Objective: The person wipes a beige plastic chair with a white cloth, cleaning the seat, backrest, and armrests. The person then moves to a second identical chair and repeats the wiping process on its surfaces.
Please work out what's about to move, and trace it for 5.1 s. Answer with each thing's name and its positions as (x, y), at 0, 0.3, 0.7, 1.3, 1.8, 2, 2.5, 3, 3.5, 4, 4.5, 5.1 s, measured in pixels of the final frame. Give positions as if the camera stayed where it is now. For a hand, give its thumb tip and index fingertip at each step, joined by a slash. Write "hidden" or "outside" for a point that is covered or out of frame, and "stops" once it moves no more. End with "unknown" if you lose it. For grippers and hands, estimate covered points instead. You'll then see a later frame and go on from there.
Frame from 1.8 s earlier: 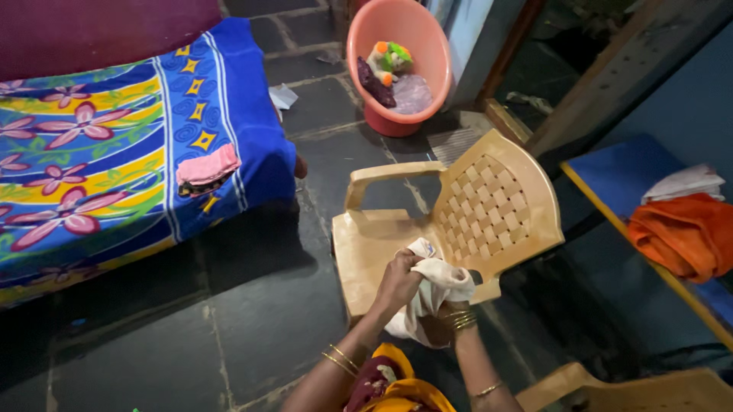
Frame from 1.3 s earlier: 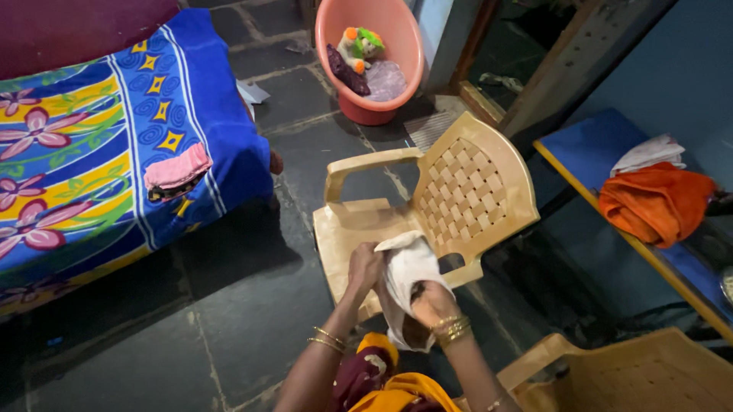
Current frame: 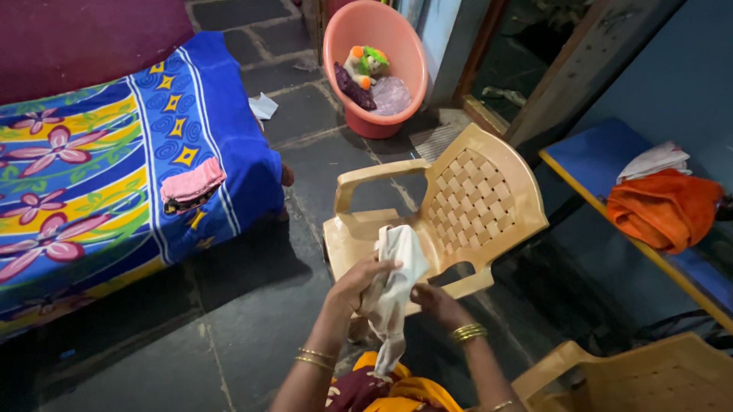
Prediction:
white cloth: (395, 286) (397, 284) (391, 278) (440, 259) (464, 265) (480, 237) (492, 241) (481, 254) (484, 253) (494, 220) (537, 192) (541, 190)
left hand: (398, 264)/(401, 258) (392, 275)/(394, 253) (324, 257)/(326, 248) (433, 281)/(432, 267) (458, 235)/(451, 235) (480, 219)/(476, 229) (484, 227)/(480, 208) (454, 257)/(457, 244) (443, 248)/(446, 243) (492, 220)/(492, 220) (548, 192)/(548, 203) (538, 244)/(525, 208)
right hand: (417, 295)/(408, 294) (410, 282)/(396, 282) (428, 279)/(427, 277) (440, 272)/(442, 244) (493, 254)/(487, 258) (507, 228)/(506, 239) (510, 234)/(496, 233) (538, 225)/(516, 221) (532, 245)/(529, 233) (505, 231)/(505, 217) (544, 208)/(543, 195) (539, 209)/(537, 199)

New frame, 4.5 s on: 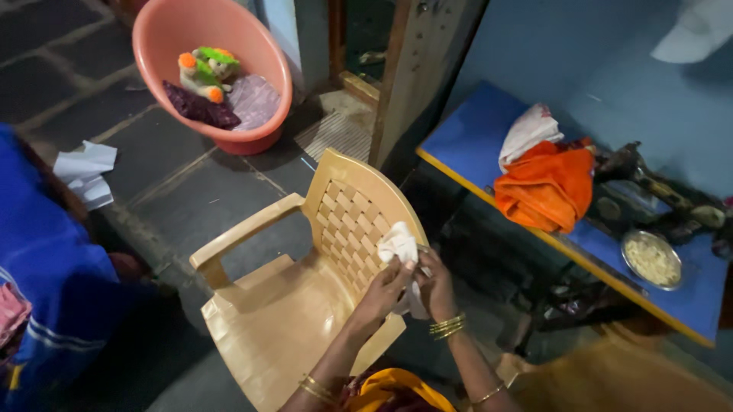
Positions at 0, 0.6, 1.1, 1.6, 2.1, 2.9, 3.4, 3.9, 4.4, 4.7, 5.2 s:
white cloth: (401, 254) (417, 225) (407, 211) (406, 216) (336, 211) (237, 240) (197, 248) (171, 219) (235, 266) (235, 269) (198, 243)
beige plastic chair: (321, 265) (326, 264) (327, 262) (329, 260) (301, 264) (266, 293) (251, 303) (251, 304) (257, 306) (252, 300) (253, 306)
left hand: (407, 263)/(415, 263) (428, 282)/(407, 245) (428, 271)/(398, 240) (431, 267)/(398, 227) (383, 280)/(342, 250) (318, 338)/(272, 303) (285, 356)/(241, 316) (268, 307)/(219, 310) (236, 296)/(222, 298) (242, 287)/(221, 295) (243, 291)/(227, 295)
right hand: (413, 267)/(409, 252) (418, 248)/(415, 236) (405, 206)/(403, 190) (405, 214)/(400, 202) (336, 224)/(327, 203) (237, 255)/(221, 235) (194, 267)/(171, 245) (166, 230)/(149, 224) (250, 284)/(230, 271) (243, 296)/(225, 278) (189, 237)/(171, 214)

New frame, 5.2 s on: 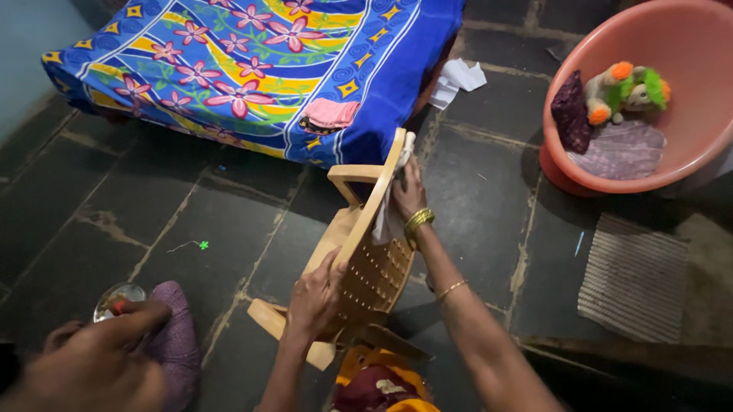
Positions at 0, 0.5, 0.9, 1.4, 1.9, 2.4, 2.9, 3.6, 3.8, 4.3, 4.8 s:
white cloth: (395, 189) (399, 182) (412, 159) (409, 169) (406, 175) (369, 237) (326, 308) (313, 355) (358, 334) (328, 349) (325, 352)
beige plastic chair: (369, 261) (366, 259) (366, 256) (364, 258) (361, 260) (346, 274) (344, 283) stops
left hand: (343, 263)/(341, 248) (344, 263)/(343, 248) (347, 262)/(347, 247) (346, 261)/(345, 246) (341, 258)/(340, 246) (324, 257)/(332, 247) (314, 258)/(326, 245) stops
right hand: (396, 180)/(408, 154) (395, 190)/(404, 158) (419, 171)/(401, 150) (404, 176)/(402, 164) (405, 186)/(395, 169) (365, 255)/(361, 220) (330, 321)/(315, 299) (306, 345)/(294, 336) (314, 342)/(296, 325) (319, 338)/(309, 310) (316, 329)/(296, 323)

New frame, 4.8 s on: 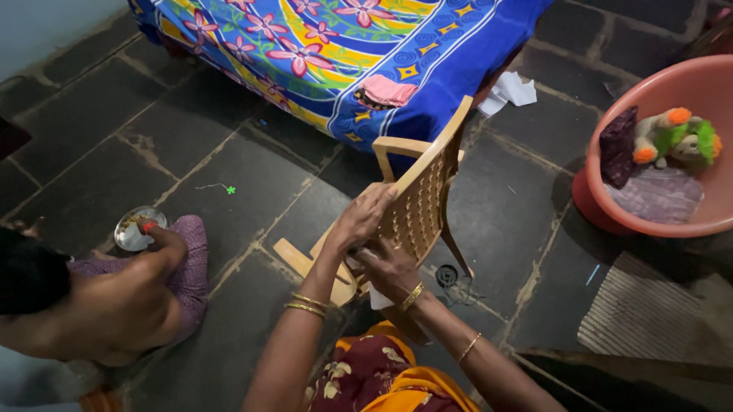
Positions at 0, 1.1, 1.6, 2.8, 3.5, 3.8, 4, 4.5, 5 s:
white cloth: (372, 280) (384, 237) (400, 225) (370, 249) (374, 260) (362, 265) (364, 265) (364, 256) (389, 226)
beige plastic chair: (403, 220) (405, 212) (404, 207) (406, 210) (402, 213) (400, 214) (398, 214) (394, 215) (401, 204)
left hand: (391, 188)/(395, 185) (390, 185)/(389, 178) (388, 185)/(389, 178) (385, 183)/(385, 178) (387, 187)/(386, 180) (384, 186)/(384, 180) (383, 187)/(382, 179) (381, 186)/(380, 179) (384, 180)/(383, 174)
right hand: (366, 259)/(352, 248) (392, 235)/(401, 216) (405, 215)/(414, 197) (364, 252)/(369, 230) (371, 258)/(376, 238) (367, 250)/(373, 232) (367, 263)/(371, 245) (370, 247)/(377, 231) (391, 217)/(401, 201)

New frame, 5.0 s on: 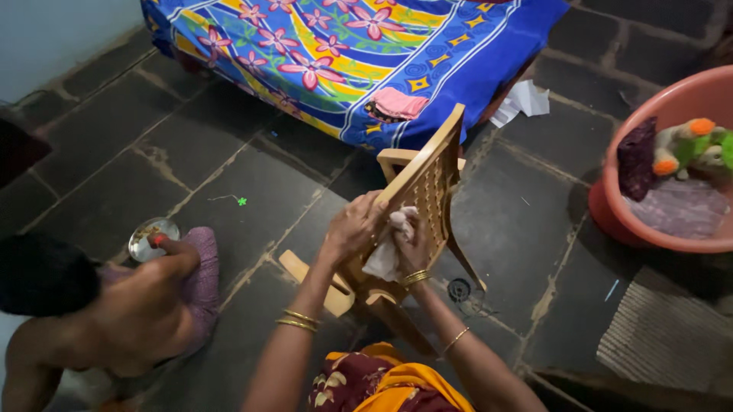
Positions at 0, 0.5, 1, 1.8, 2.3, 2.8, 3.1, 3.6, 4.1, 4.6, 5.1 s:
white cloth: (392, 243) (404, 237) (412, 235) (398, 224) (417, 203) (421, 212) (419, 211) (430, 183) (436, 173) (435, 176) (421, 203)
beige plastic chair: (401, 223) (416, 222) (422, 221) (419, 221) stops
left hand: (383, 200)/(384, 192) (395, 200)/(393, 190) (398, 202)/(394, 192) (385, 198)/(383, 184) (387, 191)/(379, 184) (385, 192)/(378, 187) stops
right hand: (394, 234)/(404, 217) (413, 221)/(418, 209) (420, 216)/(426, 205) (398, 225)/(402, 208) (414, 200)/(421, 186) (423, 199)/(431, 185) (423, 211)/(423, 195) (433, 185)/(439, 166) (439, 173)/(443, 156) (440, 170)/(443, 155) (421, 209)/(424, 190)

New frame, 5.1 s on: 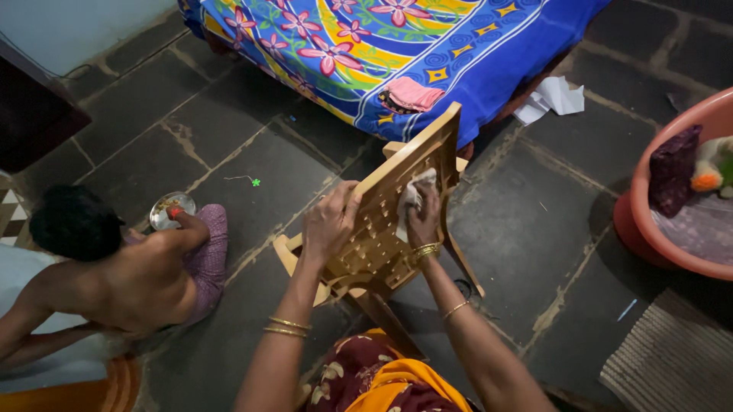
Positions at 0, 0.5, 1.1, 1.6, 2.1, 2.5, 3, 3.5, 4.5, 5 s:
white cloth: (413, 200) (400, 224) (380, 246) (355, 259) (378, 260) (395, 259) (373, 278) (401, 253) (392, 258) (397, 241)
right hand: (413, 206)/(418, 186) (400, 228)/(407, 206) (379, 250)/(382, 232) (350, 269)/(351, 249) (381, 280)/(367, 269) (396, 264)/(394, 248) (371, 269)/(368, 258) (402, 251)/(407, 237) (391, 259)/(400, 238) (394, 244)/(396, 230)

